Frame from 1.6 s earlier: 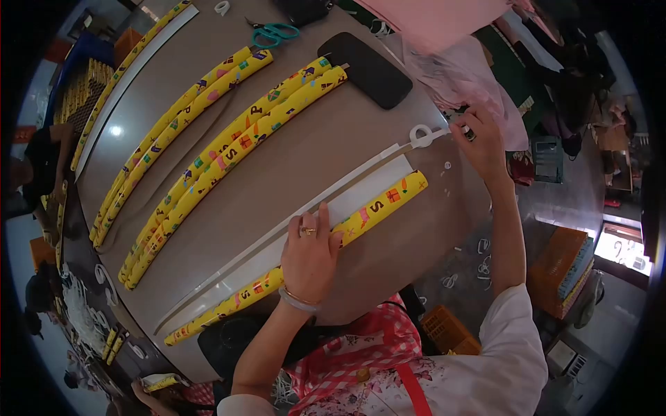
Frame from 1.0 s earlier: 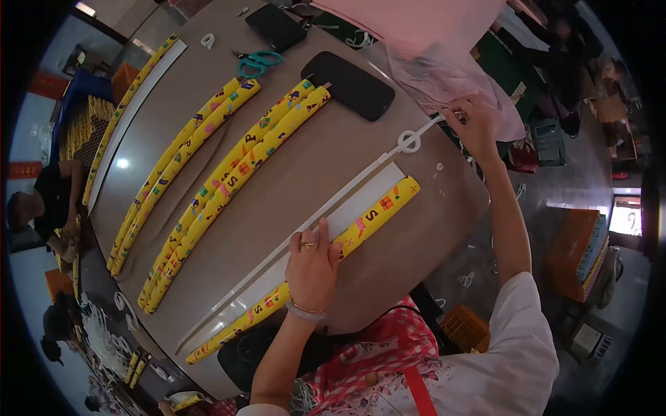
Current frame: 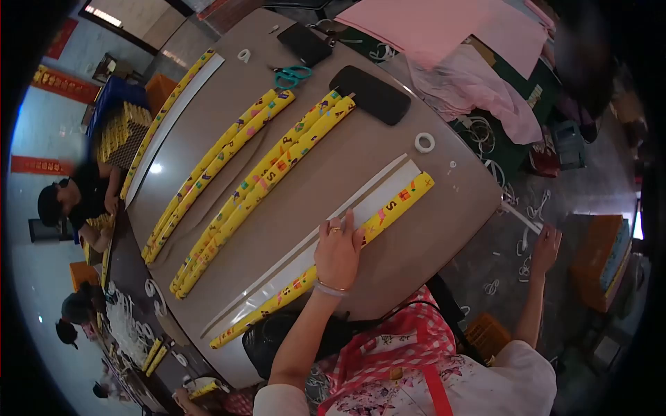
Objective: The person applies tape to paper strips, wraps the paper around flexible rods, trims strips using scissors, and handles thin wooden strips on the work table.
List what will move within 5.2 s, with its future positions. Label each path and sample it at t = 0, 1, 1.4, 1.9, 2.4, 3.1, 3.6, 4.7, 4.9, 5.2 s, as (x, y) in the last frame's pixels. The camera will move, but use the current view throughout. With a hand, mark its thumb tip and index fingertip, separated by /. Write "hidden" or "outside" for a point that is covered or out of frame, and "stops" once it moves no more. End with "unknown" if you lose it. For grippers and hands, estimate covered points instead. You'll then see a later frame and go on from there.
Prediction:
yellow patterned wrapping paper roll: (328, 265) (323, 260) (321, 262) (319, 265) (316, 266) (290, 289) stops
left hand: (359, 231)/(346, 212) (360, 233)/(350, 212) (362, 233)/(349, 214) (363, 234)/(348, 214) (362, 233)/(341, 217) (253, 334)/(247, 324) (297, 365)/(287, 359) (315, 382)/(312, 381) stops
right hand: (543, 230)/(547, 225) (369, 214)/(370, 204) (397, 192)/(398, 180) (409, 176)/(411, 167) (414, 175)/(412, 167) (391, 256)/(383, 248) (396, 259)/(388, 251) (281, 152)/(267, 143) (287, 142)/(275, 136) (282, 147)/(271, 140)

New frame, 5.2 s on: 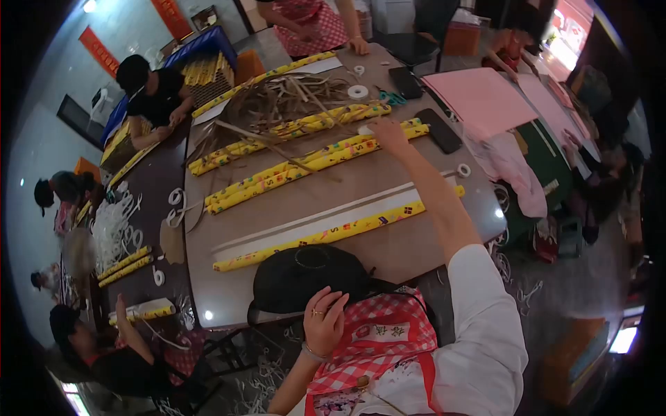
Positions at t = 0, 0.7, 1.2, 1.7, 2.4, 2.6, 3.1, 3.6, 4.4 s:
large white tape roll: (366, 130) (488, 181) (475, 191) stops
bundle of thin brown strips: (276, 102) (276, 102) (276, 102) (276, 102) (276, 102) (277, 105) (269, 119) (239, 89) (221, 113)
left hand: (336, 307)/(343, 295) (348, 310)/(355, 299) (341, 320)/(340, 308) (337, 320)/(336, 310) (230, 127)/(206, 123) (241, 112)/(219, 102) (220, 103)/(213, 97) (181, 44)/(183, 32) (142, 74)/(146, 57)
right hand: (376, 133)/(370, 126) (493, 190)/(496, 180) (521, 190)/(523, 172) (337, 344)/(309, 321) (400, 227)/(403, 202) (402, 237)/(405, 220) (409, 244)/(413, 227) (384, 204)/(396, 184) (235, 102)/(243, 103)

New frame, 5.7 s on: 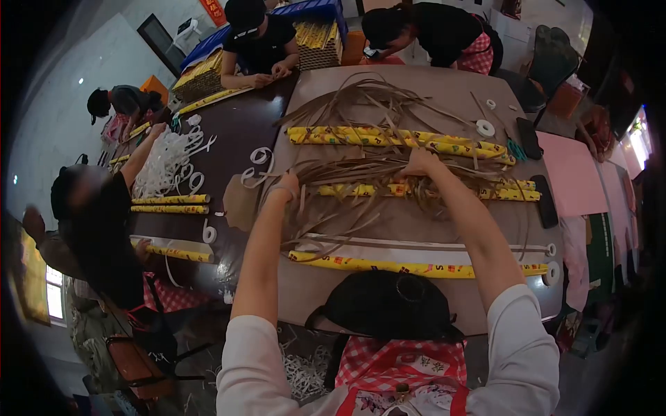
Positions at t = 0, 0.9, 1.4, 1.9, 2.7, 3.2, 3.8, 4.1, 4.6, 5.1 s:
bundle of thin brown strips: (359, 175) (369, 93) (583, 155) hidden (568, 245) (559, 260) stops
curled white backing scraps: hidden hidden hidden hidden hidden hidden hidden hidden (534, 320) (499, 334)
left hand: (287, 192)/(287, 177) (306, 92)/(309, 110) outside unknown
right hand: (396, 177)/(417, 152) (405, 106)/(404, 106) (568, 68)/(557, 36) unknown

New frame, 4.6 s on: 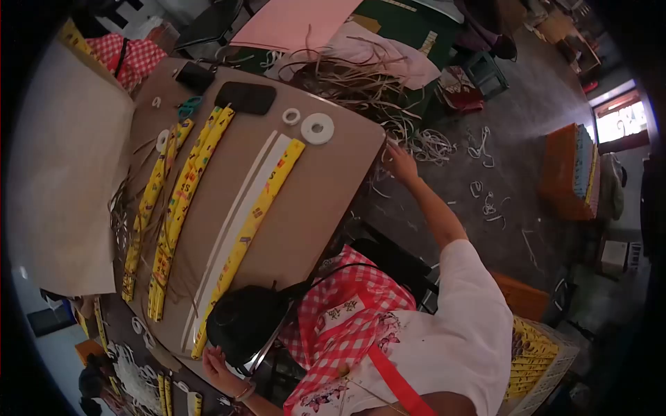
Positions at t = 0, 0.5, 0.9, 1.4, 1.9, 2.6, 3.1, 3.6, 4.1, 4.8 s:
curled white backing scraps: (390, 151) (388, 188) (382, 164) (392, 164) (393, 168) (379, 132) (397, 160) (407, 209) hidden hidden
left hand: (207, 356)/(206, 347) (219, 341)/(214, 332) (222, 350)/(218, 341) (225, 352)/(223, 343) (230, 349)/(227, 340) (232, 348)/(229, 339) (230, 348)/(228, 338) (234, 359)/(232, 350) (240, 377)/(237, 368) (190, 278)/(160, 287)
right hand: (387, 161)/(388, 147) (405, 197)/(404, 192) (390, 166)/(389, 148) (399, 161)/(409, 147) (404, 168)/(422, 158) (376, 146)/(370, 131) (403, 178)/(402, 175) (426, 230)/(427, 228) (443, 227)/(441, 220) (387, 220)/(384, 212)

